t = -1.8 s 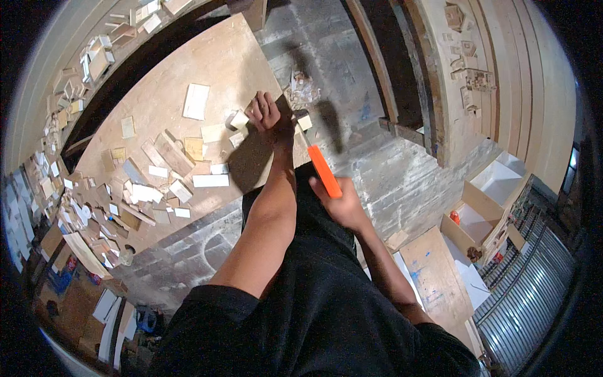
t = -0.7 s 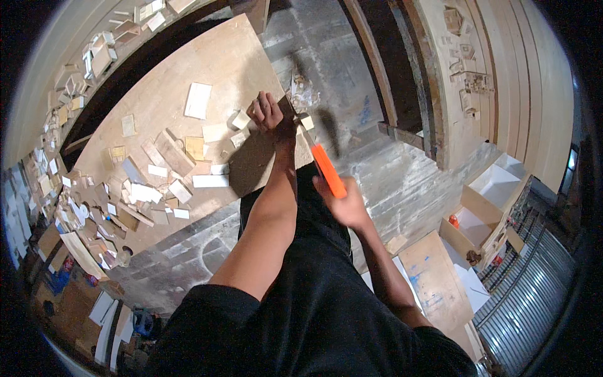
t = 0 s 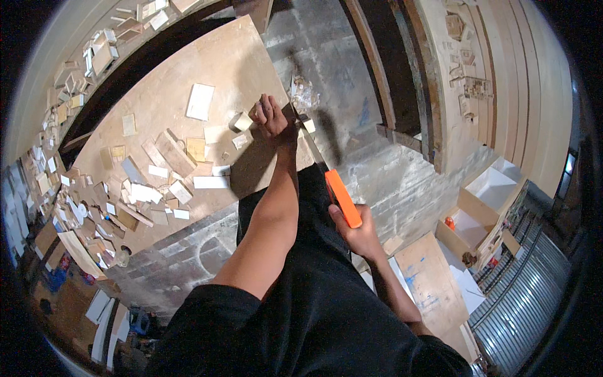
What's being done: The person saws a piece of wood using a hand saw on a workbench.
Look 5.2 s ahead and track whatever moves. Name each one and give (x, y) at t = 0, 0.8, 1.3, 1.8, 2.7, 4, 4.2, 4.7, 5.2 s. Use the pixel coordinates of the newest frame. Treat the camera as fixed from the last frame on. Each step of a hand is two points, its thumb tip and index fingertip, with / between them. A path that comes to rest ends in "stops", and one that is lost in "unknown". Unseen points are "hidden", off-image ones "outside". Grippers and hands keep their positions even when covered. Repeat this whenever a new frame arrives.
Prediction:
hand saw with orange handle: (334, 180) (305, 128) (317, 145) (323, 155) (326, 168) (315, 136) (316, 157) (318, 152) (321, 154)
right hand: (329, 206)/(341, 226) (302, 145)/(312, 162) (314, 165)/(325, 183) (323, 174)/(332, 195) (321, 193)/(333, 211) (313, 158)/(323, 175) (309, 181)/(320, 193) (314, 170)/(325, 187) (315, 175)/(324, 188)

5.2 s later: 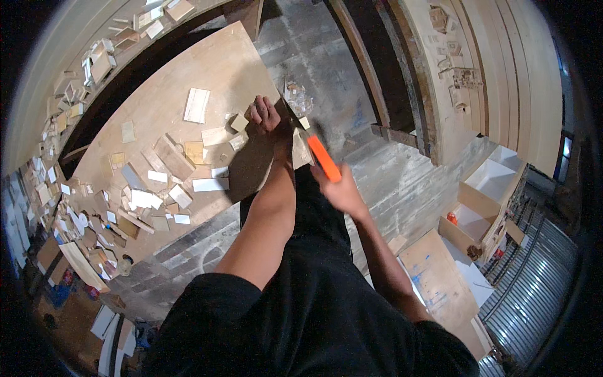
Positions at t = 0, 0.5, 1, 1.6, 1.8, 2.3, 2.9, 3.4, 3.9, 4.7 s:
hand saw with orange handle: (318, 148) (313, 129) (310, 125) (310, 131) (309, 130) (312, 142) (325, 162) (319, 152) (316, 149) (336, 173)
left hand: (274, 109)/(265, 98) (280, 109)/(269, 99) stops
right hand: (313, 168)/(323, 181) (308, 143)/(317, 156) (304, 137)/(317, 147) (306, 143)/(318, 160) (306, 143)/(317, 160) (311, 158)/(323, 174) (324, 185)/(334, 200) (317, 171)/(324, 189) (314, 166)/(323, 182) (338, 196)/(345, 210)

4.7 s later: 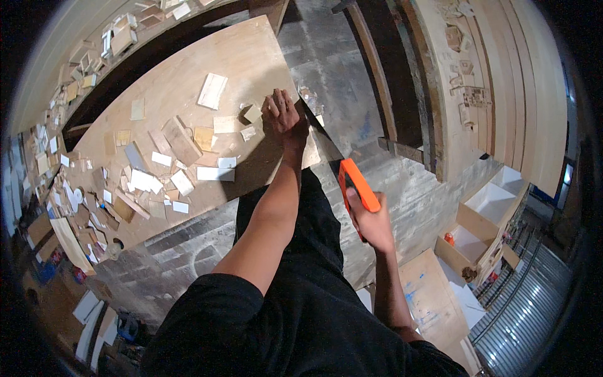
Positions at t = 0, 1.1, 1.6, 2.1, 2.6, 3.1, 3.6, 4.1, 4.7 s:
hand saw with orange handle: (349, 170) (331, 145) (332, 143) (343, 155) (340, 148) (336, 151) (339, 158) (331, 139) (324, 122)
right hand: (349, 192)/(354, 209) (328, 164)/(339, 184) (329, 162)/(339, 185) (341, 181)/(346, 199) (338, 171)/(346, 190) (334, 179)/(342, 195) (337, 184)/(343, 200) (323, 153)/(330, 171) (319, 140)/(328, 159)

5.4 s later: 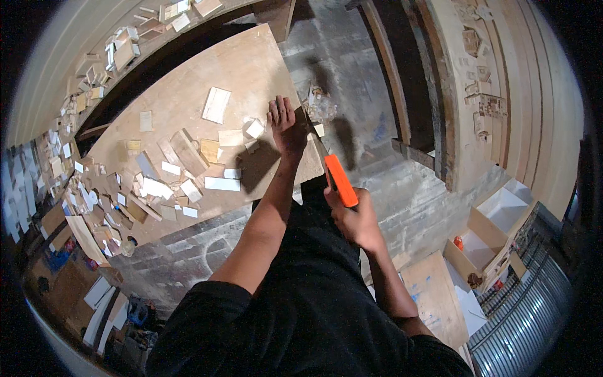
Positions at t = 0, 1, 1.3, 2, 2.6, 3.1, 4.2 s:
hand saw with orange handle: (333, 165) (321, 138) (336, 162) (320, 142) (335, 168) (339, 176) (326, 145)
right hand: (327, 192)/(332, 207) (315, 155)/(323, 171) (333, 175)/(338, 191) (314, 155)/(326, 169) (331, 195)/(341, 210) (332, 205)/(341, 216) (320, 158)/(328, 175)

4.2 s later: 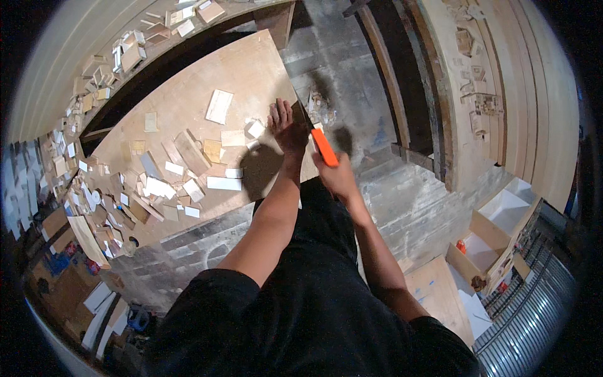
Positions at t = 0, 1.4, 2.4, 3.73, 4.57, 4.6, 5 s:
hand saw with orange handle: (320, 140) (318, 139) (319, 139) (332, 150) (338, 173) (337, 171) (330, 165)
right hand: (315, 154)/(324, 170) (311, 157)/(320, 167) (318, 156)/(327, 170) (329, 173)/(337, 187) (331, 192)/(341, 208) (331, 194)/(340, 210) (327, 190)/(337, 205)

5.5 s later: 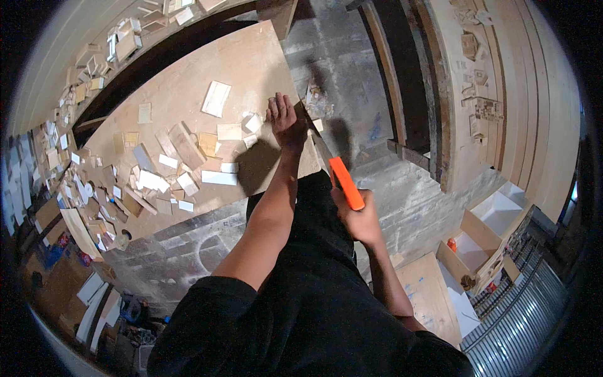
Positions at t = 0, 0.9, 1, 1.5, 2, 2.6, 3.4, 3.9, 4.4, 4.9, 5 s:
hand saw with orange handle: (337, 167) (334, 171) (335, 174) (328, 134) (324, 114) (338, 143) (326, 149) (326, 152) (324, 154) (324, 153) (326, 160)
short pale wooden stick: (318, 124) (319, 132) (318, 131) (308, 134) (310, 128) (306, 130) hidden hidden (317, 128) stops
right hand: (332, 193)/(341, 207) (327, 198)/(337, 213) (328, 201)/(337, 215) (317, 130)/(330, 147) (297, 85)/(312, 96) (323, 133)/(334, 144) (321, 160)/(329, 176) (320, 167)/(329, 184) (317, 170)/(326, 189) (318, 173)/(325, 189) (317, 179)/(327, 194)

